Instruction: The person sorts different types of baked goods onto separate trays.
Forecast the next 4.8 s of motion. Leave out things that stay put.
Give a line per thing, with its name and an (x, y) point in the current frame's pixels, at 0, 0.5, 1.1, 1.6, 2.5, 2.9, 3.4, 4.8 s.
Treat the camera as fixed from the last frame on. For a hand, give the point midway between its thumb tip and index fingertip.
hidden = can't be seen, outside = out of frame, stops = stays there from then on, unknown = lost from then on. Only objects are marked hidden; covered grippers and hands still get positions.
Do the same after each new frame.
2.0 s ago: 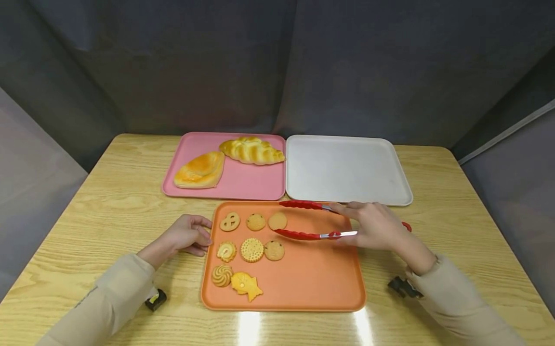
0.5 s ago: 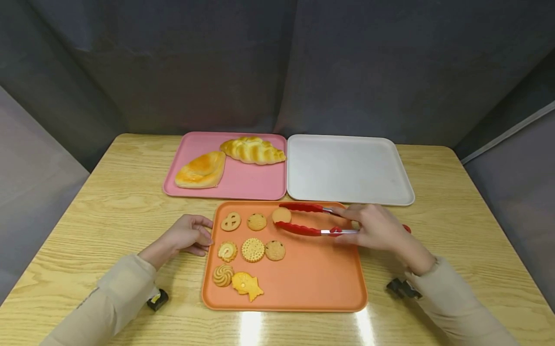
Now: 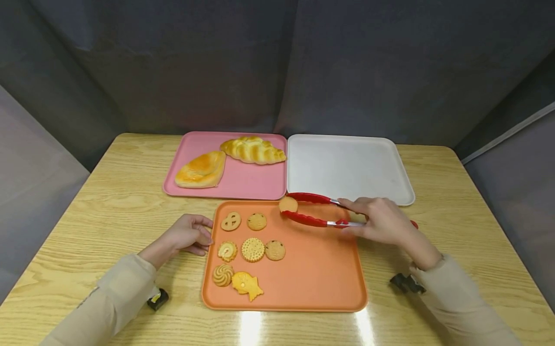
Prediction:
red kitchen tongs: (336, 224) (339, 213) (342, 199) (339, 188) (335, 172) (331, 167) (325, 163) (341, 171)
plain round cookie: (288, 205) (292, 192) (299, 174) (301, 161) (303, 146) (303, 143) (299, 143) (297, 145)
right hand: (346, 217) (350, 207) (353, 193) (351, 182) (347, 167) (343, 163) (337, 161) (354, 166)

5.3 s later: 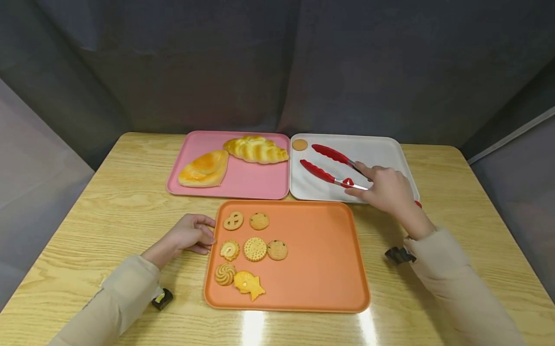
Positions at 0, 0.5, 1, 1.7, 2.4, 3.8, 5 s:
red kitchen tongs: (343, 184) (343, 199) (340, 216) (341, 241) (338, 263) (330, 260) (335, 249)
round chocolate chip cookie: (277, 250) (277, 250) (277, 250) (277, 250) (277, 250) (277, 250) (281, 235)
right hand: (357, 178) (355, 191) (354, 202) (353, 221) (345, 241) (337, 249) (342, 239)

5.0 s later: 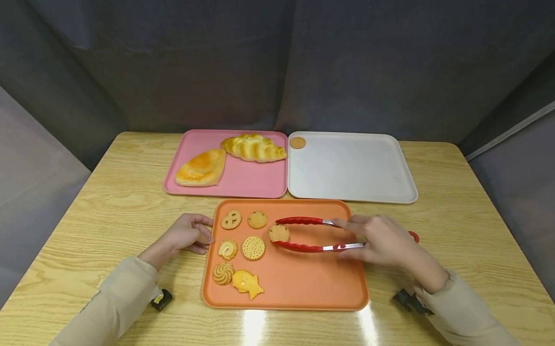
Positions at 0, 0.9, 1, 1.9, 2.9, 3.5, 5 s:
red kitchen tongs: (333, 248) (336, 234) (337, 233) (343, 207) (342, 184) (338, 179) (338, 193)
round chocolate chip cookie: (279, 234) (283, 212) (283, 209) (295, 181) (300, 161) (302, 158) (299, 163)
right hand: (340, 238) (344, 223) (345, 222) (353, 200) (353, 178) (349, 175) (351, 187)

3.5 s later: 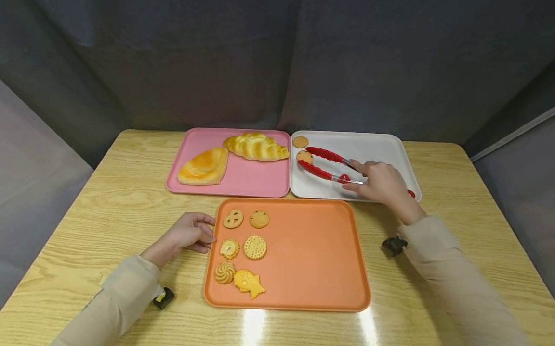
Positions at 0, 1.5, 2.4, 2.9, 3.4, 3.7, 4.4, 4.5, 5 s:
red kitchen tongs: (341, 179) (341, 193) (333, 217) (324, 227) (319, 252) (317, 260) (306, 259) stops
right hand: (352, 175) (354, 187) (344, 208) (335, 217) (328, 233) (324, 240) (314, 244) stops

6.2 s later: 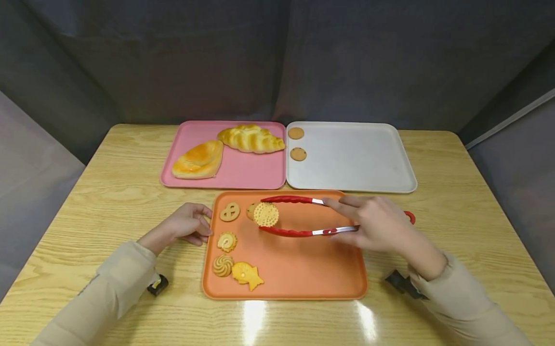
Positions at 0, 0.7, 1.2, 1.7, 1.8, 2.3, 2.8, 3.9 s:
red kitchen tongs: (323, 233) (336, 216) (344, 200) (343, 191) (343, 190) (342, 189) (339, 201) (310, 218)
round dotted yellow cracker: (266, 214) (283, 196) (297, 178) (301, 171) stops
right hand: (334, 218) (344, 205) (355, 193) (354, 185) (354, 184) (353, 182) (349, 194) (319, 209)

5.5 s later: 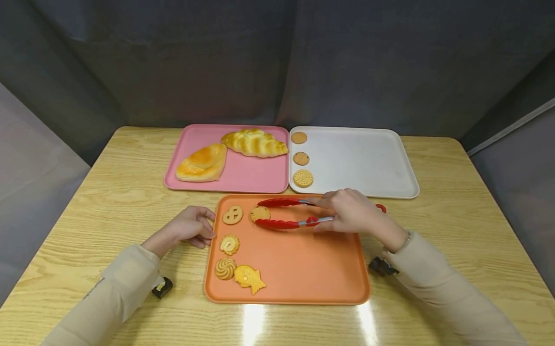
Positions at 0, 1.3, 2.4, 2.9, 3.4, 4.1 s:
red kitchen tongs: (308, 223) (329, 205) (348, 188) (352, 181) (356, 171) (355, 156)
round chocolate chip cookie: (259, 214) (279, 190) (300, 168) (309, 159) (316, 149) (320, 136)
right hand: (317, 215) (339, 198) (359, 183) (364, 174) (368, 166) (367, 152)

